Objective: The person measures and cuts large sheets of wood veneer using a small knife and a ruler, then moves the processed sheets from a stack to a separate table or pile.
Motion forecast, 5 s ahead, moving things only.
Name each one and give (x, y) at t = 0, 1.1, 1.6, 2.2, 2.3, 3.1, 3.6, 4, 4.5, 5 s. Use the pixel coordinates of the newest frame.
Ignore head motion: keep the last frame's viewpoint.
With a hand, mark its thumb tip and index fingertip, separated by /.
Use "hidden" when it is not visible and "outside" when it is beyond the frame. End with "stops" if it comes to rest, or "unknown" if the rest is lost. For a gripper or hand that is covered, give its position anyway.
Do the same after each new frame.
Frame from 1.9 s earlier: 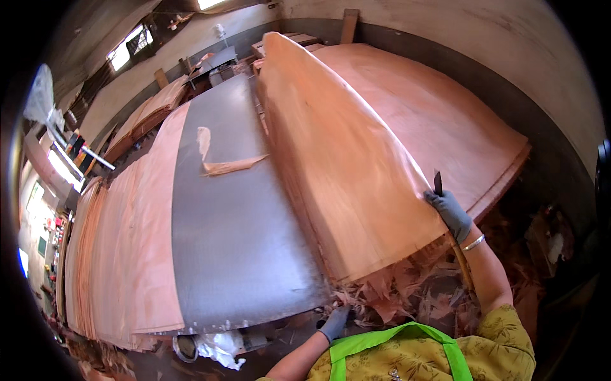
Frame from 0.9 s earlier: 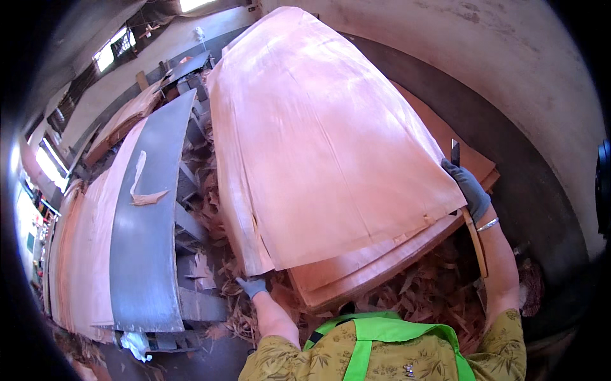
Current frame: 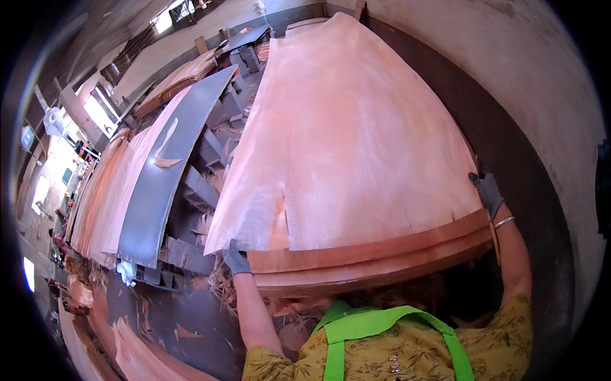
large veneer sheet with split end: (348, 148) (349, 153) (346, 160) (359, 184) (366, 183) (362, 199) (351, 184) (365, 180) (351, 164) (357, 171)
long bamboo stick: (495, 238) hidden (484, 242) (497, 243) (502, 247) (488, 241) (481, 234) (481, 234) (474, 240) (508, 227)
small black knife: (480, 170) (477, 197) (473, 197) (494, 211) (499, 213) (486, 205) (364, 259) (417, 234) (465, 254) (509, 266)
left hand: (233, 241)/(227, 237) (260, 260)/(259, 260) (260, 261)/(258, 261) (264, 262)/(265, 264) (270, 259)/(273, 261) (264, 275)/(261, 276) (279, 266)/(262, 267) (337, 262)/(322, 246) (350, 287)/(345, 265) (350, 285)/(345, 264)
right hand: (470, 173)/(474, 172) (474, 202)/(479, 200) (470, 200)/(473, 200) (491, 217)/(491, 215) (497, 220)/(496, 216) (477, 214)/(484, 206) (370, 260)/(362, 248) (421, 241)/(426, 228) (466, 257)/(472, 254) (507, 264)/(509, 264)

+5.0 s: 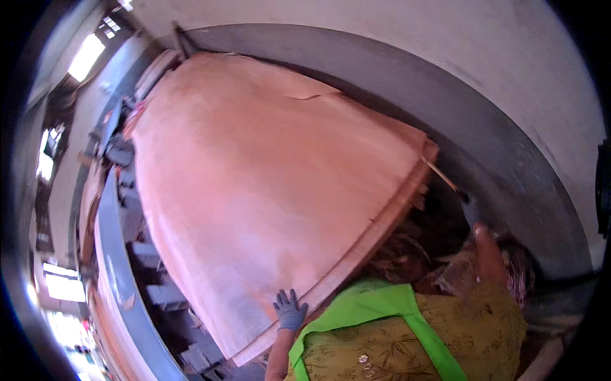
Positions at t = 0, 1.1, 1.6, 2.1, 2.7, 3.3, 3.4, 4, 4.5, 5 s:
large veneer sheet with split end: (263, 181) (281, 167) (218, 167) stops
long bamboo stick: (434, 169) (281, 168) (281, 168) (241, 168) (213, 272) outside outside outside (170, 366) outside
small black knife: (463, 196) (394, 190) (380, 193) (331, 239) (337, 294) outside outside (226, 375) outside outside
torn veneer scrap: (124, 298) (124, 298) (124, 298) (124, 298) (124, 298) (124, 298) (124, 298) (125, 324) (140, 305) hidden
left hand: (306, 305)/(291, 290) (329, 280)/(316, 262) (337, 281)/(324, 264) (327, 325)/(311, 319) (312, 371)/(302, 368) outside outside outside outside outside
right hand: (460, 196)/(463, 192) (407, 179)/(406, 173) (377, 190)/(375, 187) (333, 244)/(339, 234) (332, 300)/(331, 294) outside outside (226, 378)/(231, 378) outside outside

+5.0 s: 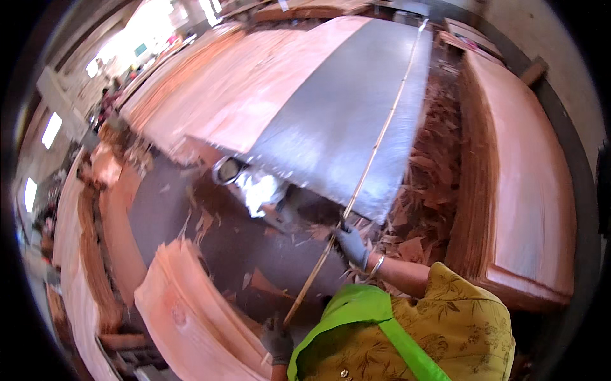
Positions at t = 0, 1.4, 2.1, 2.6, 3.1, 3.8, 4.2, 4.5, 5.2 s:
long bamboo stick: (372, 157) (202, 122) (223, 78) (226, 71) (213, 88) hidden hidden hidden hidden
small black knife: (343, 224) (265, 146) (226, 101) (202, 121) (231, 116) (209, 84) (206, 73) (205, 86) (277, 141)
large veneer sheet with ragged hole: (277, 86) (264, 109) (256, 95) (261, 93) (249, 93) (241, 95) (239, 87) (235, 88) (273, 104)
left hand: (285, 328)/(277, 314) (175, 231)/(175, 233) (206, 141)/(210, 135) (215, 154)/(217, 155) (210, 149)/(211, 152) (189, 133)/(191, 131) (175, 110)/(182, 109) (171, 112)/(174, 109) (197, 135)/(202, 135)
right hand: (332, 228)/(332, 234) (260, 151)/(267, 154) (220, 107)/(223, 106) (201, 123)/(204, 126) (224, 117)/(228, 121) (206, 91)/(208, 94) (206, 80)/(205, 83) (204, 92)/(203, 96) (270, 139)/(276, 146)

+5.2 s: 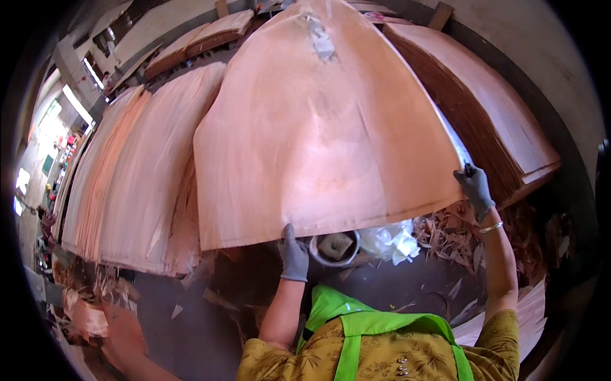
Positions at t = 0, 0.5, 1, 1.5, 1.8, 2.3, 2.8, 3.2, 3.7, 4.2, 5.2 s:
long bamboo stick: hidden hidden hidden hidden (488, 167) (486, 172) (496, 178) (470, 145) (463, 94) (429, 115) (419, 137)
small black knife: (468, 170) (473, 164) (467, 152) (470, 139) (478, 178) (478, 192) (488, 195) (472, 198) (485, 187) (441, 165) hidden
large veneer sheet with ragged hole: (325, 138) (355, 122) (352, 112) (380, 108) (405, 102) (409, 115) (409, 113) (398, 109) (388, 104) (387, 136) (387, 136)
narrow veneer piece with knot: hidden hidden hidden hidden hidden hidden hidden hidden hidden outside (467, 379)
left hand: (287, 227)/(290, 221) (334, 213)/(334, 209) (351, 200)/(352, 199) (370, 183)/(369, 183) (373, 194)/(358, 195) (387, 181)/(383, 181) (381, 193)/(381, 193) (375, 203)/(375, 204) (394, 199)/(386, 196) (410, 214)/(405, 211) (470, 360)/(471, 362)
right hand: (453, 172)/(456, 175) (466, 167)/(469, 171) (462, 156)/(464, 161) (467, 142)/(468, 149) (472, 178)/(472, 184) (473, 194)/(473, 197) (482, 194)/(481, 198) (469, 198)/(469, 201) (476, 187)/(479, 191) (434, 156)/(431, 163) (445, 219)/(443, 219)

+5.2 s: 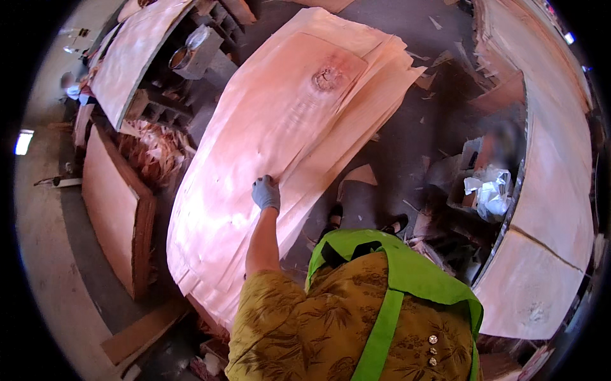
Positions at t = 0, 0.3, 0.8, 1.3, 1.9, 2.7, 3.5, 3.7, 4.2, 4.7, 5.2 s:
small black knife: hidden hidden (400, 193) (285, 152) (298, 191) (416, 189) (444, 278) (449, 276) (239, 303) (440, 317) (526, 269)
narrow veneer piece with knot: (282, 143) (273, 138) (272, 143) (272, 132) (274, 150) (321, 167) (460, 212) (478, 205) (214, 83) (487, 174) (541, 210)
left hand: (275, 183)/(271, 181) (273, 185)/(268, 184) (265, 188)/(265, 189) (272, 211)/(270, 205) (270, 219)/(264, 206) (251, 198)/(233, 176) (352, 153)/(366, 146) (364, 135)/(381, 126) (303, 79)/(316, 81) (381, 79)/(384, 77) (505, 126)/(503, 122)
right hand: (463, 250)/(462, 249) (434, 239)/(431, 244) (390, 194)/(391, 197) (288, 153)/(288, 153) (298, 195)/(298, 187) (393, 183)/(389, 188) (448, 261)/(445, 258) (462, 250)/(458, 247) (259, 268)/(276, 265) (431, 291)/(425, 294) (529, 262)/(528, 261)

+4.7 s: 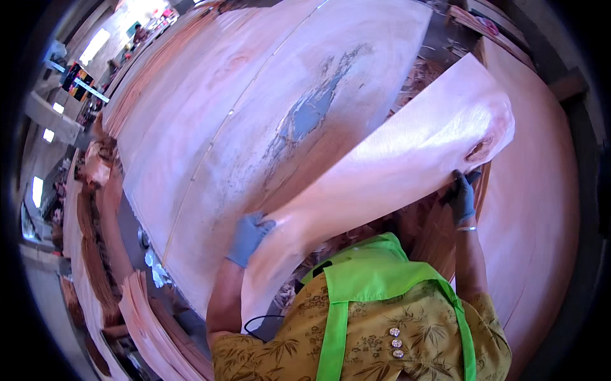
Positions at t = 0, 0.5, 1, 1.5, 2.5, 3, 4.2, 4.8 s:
small black knife: (470, 179) (420, 83) (400, 73) (400, 71) (409, 73) (403, 59) (399, 69) (358, 89)
narrow veneer piece with knot: (368, 181) (364, 106) (348, 101) (353, 87) (341, 112) (341, 101) (351, 94) (341, 105)
left hand: (268, 242)/(265, 237) (304, 117)/(300, 119) (297, 115)/(293, 117) (297, 113)/(294, 114) (345, 114)/(330, 113) (344, 124)/(330, 118) (337, 132)/(323, 129) (338, 129)/(326, 124)
right hand: (449, 193)/(451, 198) (414, 81)/(413, 82) (394, 76)/(395, 77) (395, 74)/(398, 75) (402, 75)/(402, 76) (398, 61)/(399, 64) (394, 72)/(396, 73) (362, 91)/(360, 91)

